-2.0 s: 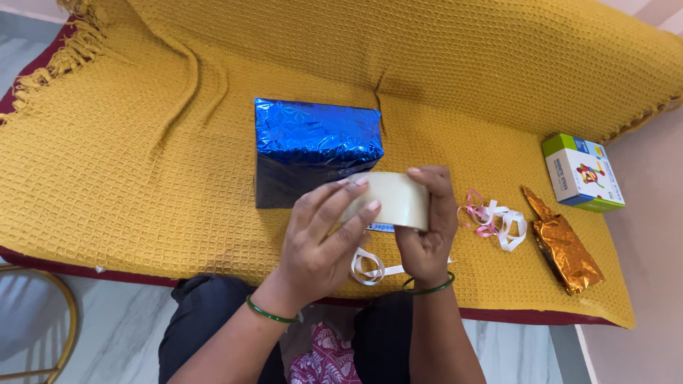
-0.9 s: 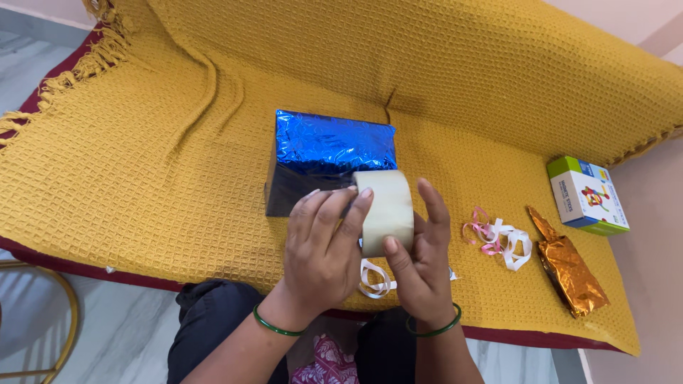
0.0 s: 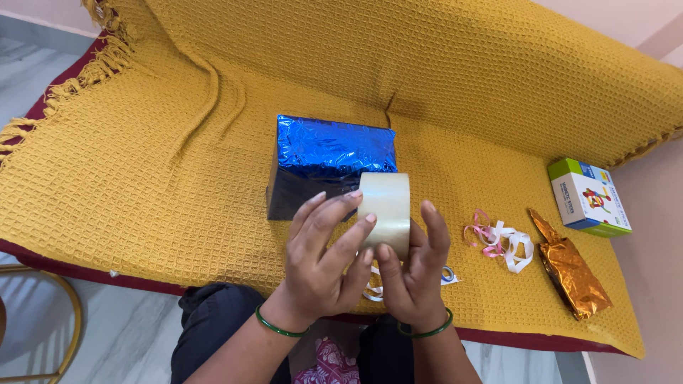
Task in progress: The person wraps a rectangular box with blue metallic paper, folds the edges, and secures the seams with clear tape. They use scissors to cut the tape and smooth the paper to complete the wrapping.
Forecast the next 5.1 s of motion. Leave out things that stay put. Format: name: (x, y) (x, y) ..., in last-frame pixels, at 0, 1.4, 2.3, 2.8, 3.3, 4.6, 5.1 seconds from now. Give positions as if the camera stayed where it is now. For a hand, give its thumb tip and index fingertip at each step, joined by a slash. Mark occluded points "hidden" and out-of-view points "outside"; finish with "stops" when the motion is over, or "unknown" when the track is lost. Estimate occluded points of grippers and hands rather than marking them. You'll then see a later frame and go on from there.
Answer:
roll of clear tape: (384, 213) (424, 202) (426, 199) (415, 194) (414, 193) (404, 195) (412, 194)
left hand: (367, 247)/(370, 216) (421, 233)/(412, 187) (416, 250)/(401, 188) (395, 230)/(388, 195) (395, 230)/(390, 195) (393, 228)/(380, 201) (399, 229)/(382, 196)
right hand: (383, 249)/(429, 207) (424, 232)/(487, 193) (422, 238)/(481, 185) (395, 238)/(463, 195) (397, 237)/(466, 193) (397, 233)/(459, 184) (400, 233)/(467, 186)

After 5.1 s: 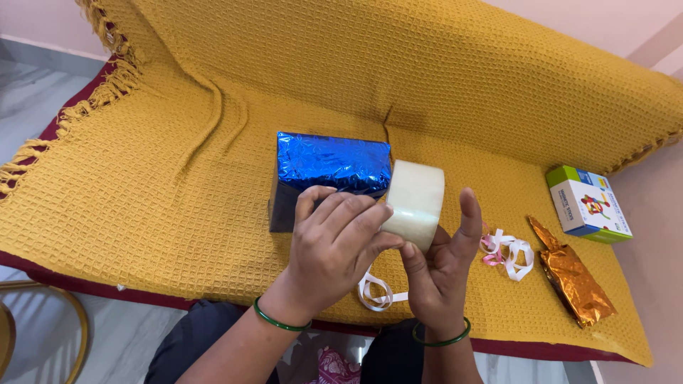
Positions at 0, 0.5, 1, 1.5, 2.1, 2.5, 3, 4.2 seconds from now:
roll of clear tape: (414, 204) (412, 201) (416, 202) (414, 202) (410, 206) (409, 211) (403, 220) (415, 213)
left hand: (402, 238)/(385, 207) (401, 239)/(380, 213) (399, 236)/(386, 207) (398, 239)/(390, 210) (397, 240)/(389, 220) (381, 230)/(379, 221) (376, 226)/(376, 219) (398, 241)/(389, 209)
right hand: (404, 243)/(468, 194) (405, 242)/(466, 193) (404, 241)/(468, 195) (402, 243)/(465, 194) (400, 245)/(458, 193) (401, 253)/(461, 198) (398, 261)/(449, 199) (407, 246)/(475, 193)

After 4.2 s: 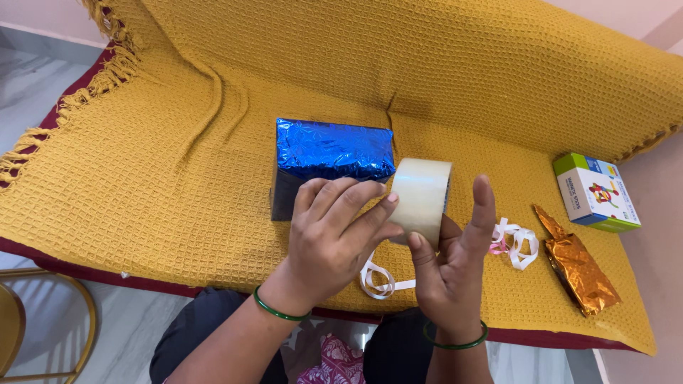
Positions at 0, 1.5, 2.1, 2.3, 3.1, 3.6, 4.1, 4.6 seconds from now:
roll of clear tape: (419, 201) (420, 195) (421, 195) (419, 196) (412, 198) (408, 201) (404, 205) (399, 214)
left hand: (402, 230)/(393, 197) (393, 216)/(381, 195) (397, 219)/(389, 194) (395, 220)/(385, 200) (392, 219)/(384, 204) (374, 208)/(372, 207) (373, 209)/(373, 200) (378, 209)/(382, 202)
right hand: (411, 234)/(483, 181) (403, 230)/(465, 186) (407, 230)/(471, 184) (405, 232)/(470, 186) (402, 233)/(463, 183) (394, 242)/(450, 190) (395, 241)/(452, 189) (398, 235)/(457, 178)

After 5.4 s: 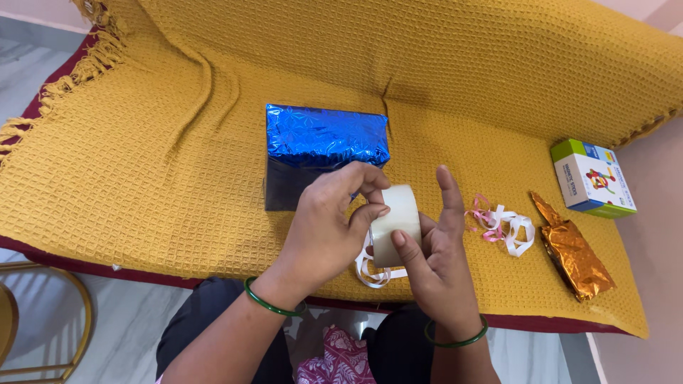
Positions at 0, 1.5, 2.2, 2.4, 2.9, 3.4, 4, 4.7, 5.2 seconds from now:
roll of clear tape: (395, 223) (411, 212) (388, 238) (382, 242) (368, 240) (363, 234) (352, 237) (405, 225) (394, 235)
blue-handled scissors: (419, 252) (419, 252) (419, 252) (419, 252) (419, 252) (419, 252) (415, 228) (423, 246) (440, 231)
left hand: (383, 209)/(378, 186) (398, 239)/(409, 212) (387, 210)/(387, 184) (389, 210)/(388, 186) (375, 205)/(374, 175) (371, 214)/(372, 196) (363, 219)/(363, 206) (415, 203)/(412, 181) (403, 213)/(405, 199)
right hand: (396, 234)/(441, 172) (396, 246)/(464, 194) (385, 237)/(429, 184) (379, 231)/(416, 182) (383, 226)/(393, 185) (364, 238)/(377, 197) (411, 244)/(415, 225) (424, 262)/(432, 248) (443, 255)/(451, 238)

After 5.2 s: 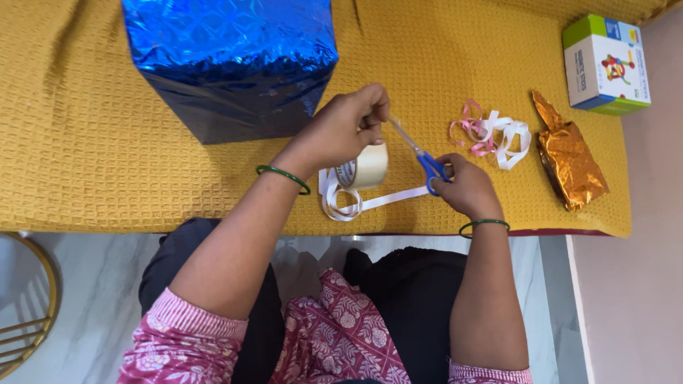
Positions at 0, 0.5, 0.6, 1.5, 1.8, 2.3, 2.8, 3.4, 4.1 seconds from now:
roll of clear tape: (363, 166) (368, 163) (370, 167) (354, 173) (343, 138) stops
blue-handled scissors: (424, 158) (437, 179) (431, 182) (406, 177) (406, 173) (429, 143) (376, 123) (364, 175) (357, 178)
piece of clear tape: hidden hidden hidden hidden (372, 144) (382, 109) (327, 125) (188, 107) (250, 148)
left hand: (377, 136)/(380, 116) (374, 139)/(373, 122) (378, 145)/(376, 126) (380, 148)/(377, 130) (378, 140)/(374, 125) (381, 110)/(375, 94) (329, 125)/(313, 108) (187, 117)/(152, 90) (241, 145)/(236, 97)
right hand: (431, 183)/(442, 161) (455, 219)/(449, 178) (450, 218)/(441, 181) (425, 203)/(415, 178) (421, 200)/(419, 180) (404, 169)/(412, 158) (365, 152)/(384, 136) (388, 193)/(393, 170) (384, 178)/(381, 180)

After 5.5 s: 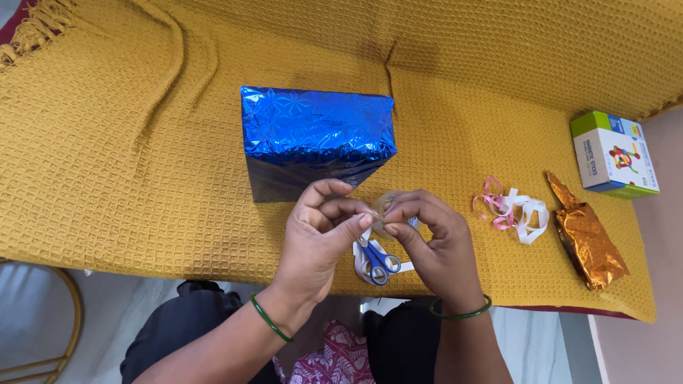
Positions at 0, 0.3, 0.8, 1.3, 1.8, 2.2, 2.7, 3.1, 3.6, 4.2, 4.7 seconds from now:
blue-handled scissors: (371, 253) (371, 253) (371, 253) (371, 253) (371, 253) (371, 253) (372, 251) (370, 253) (417, 259) (398, 262) (399, 260)
piece of clear tape: (378, 220) (368, 205) (373, 211) (365, 200) (387, 220) (384, 219) (377, 208) (386, 195) (391, 174) (396, 189) (399, 191)
left hand: (365, 218)/(347, 188) (353, 208)/(336, 184) (359, 208)/(339, 183) (340, 194)/(343, 191) (391, 233)/(367, 183) (378, 218)/(360, 188) (372, 209)/(358, 182) (366, 197)/(352, 170) (364, 180)/(344, 152) (387, 198)/(367, 167) (388, 201)/(368, 167)
right hand: (387, 228)/(393, 224) (413, 207)/(421, 180) (385, 215)/(387, 210) (406, 214)/(405, 211) (396, 222)/(396, 216) (397, 217)/(395, 211) (381, 262)/(386, 249) (374, 267)/(385, 265) (420, 319)/(402, 257) (398, 324)/(376, 268) (389, 308)/(381, 272)

